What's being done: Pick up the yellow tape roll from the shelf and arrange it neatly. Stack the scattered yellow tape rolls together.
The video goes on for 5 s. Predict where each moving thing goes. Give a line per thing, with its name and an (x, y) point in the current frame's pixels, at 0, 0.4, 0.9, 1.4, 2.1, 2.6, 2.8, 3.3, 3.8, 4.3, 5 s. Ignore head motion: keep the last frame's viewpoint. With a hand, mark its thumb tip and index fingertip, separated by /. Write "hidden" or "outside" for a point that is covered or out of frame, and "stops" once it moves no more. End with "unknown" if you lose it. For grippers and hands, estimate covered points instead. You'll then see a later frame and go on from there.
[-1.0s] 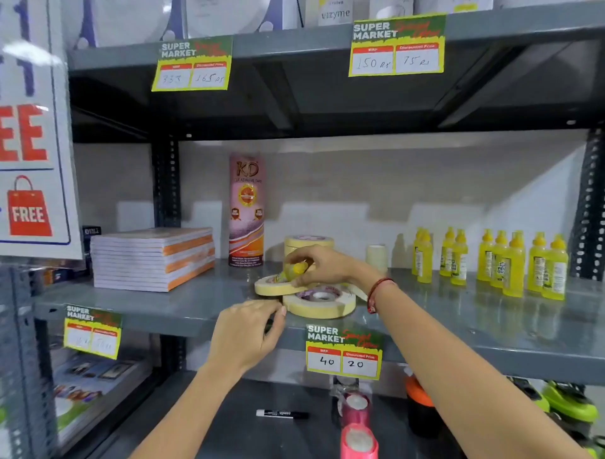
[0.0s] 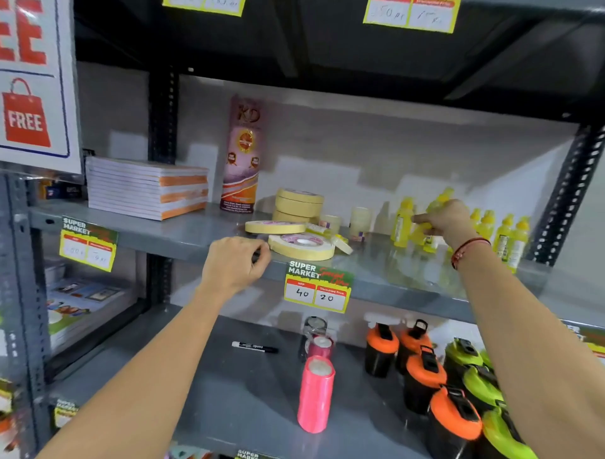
yellow glue bottle: (436, 216) (444, 235) (449, 230) stops
yellow glue bottle: (320, 230) (320, 230) (320, 230) (320, 230) (411, 225) (422, 230) (417, 229) stops
thin yellow tape roll: (275, 227) (275, 227) (275, 227) (275, 227) (275, 227) (275, 227) (275, 227) (275, 227) (288, 173) (296, 188) (294, 184)
right hand: (411, 218)/(432, 214) (427, 243)/(445, 244) (430, 254)/(446, 255) (355, 223)/(364, 232) (418, 199)/(417, 199) (405, 248)/(426, 246) (399, 245)/(420, 242) (314, 208)/(316, 203) (298, 180)/(294, 175) (294, 189)/(294, 189) (286, 220)/(291, 219)

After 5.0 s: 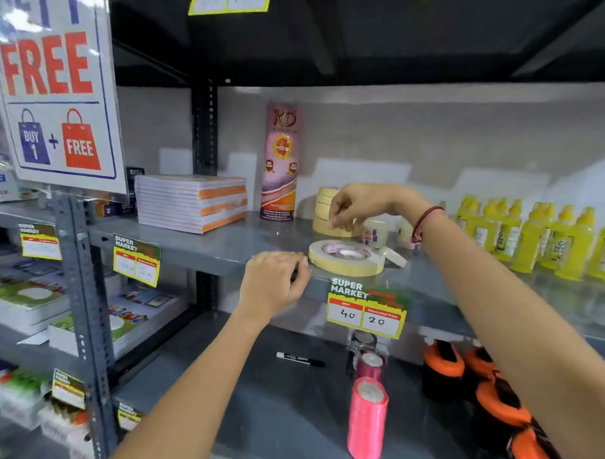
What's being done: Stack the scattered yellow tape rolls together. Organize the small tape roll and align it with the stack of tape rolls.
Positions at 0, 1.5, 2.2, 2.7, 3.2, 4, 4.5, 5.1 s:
wide yellow tape roll: (346, 256) (339, 184) stops
small white tape roll: hidden (340, 259) (340, 259) (344, 221) (376, 219) stops
small white tape roll: (393, 256) (393, 256) (393, 256) (393, 256) (393, 256) (393, 256) (369, 245) (376, 211)
right hand: (327, 229)/(332, 227) (335, 184)/(337, 182) (332, 209)/(335, 207) (339, 224)/(347, 214) (363, 214)/(378, 214) (359, 211)/(385, 208) (358, 242)/(368, 232) (360, 211)/(376, 214)

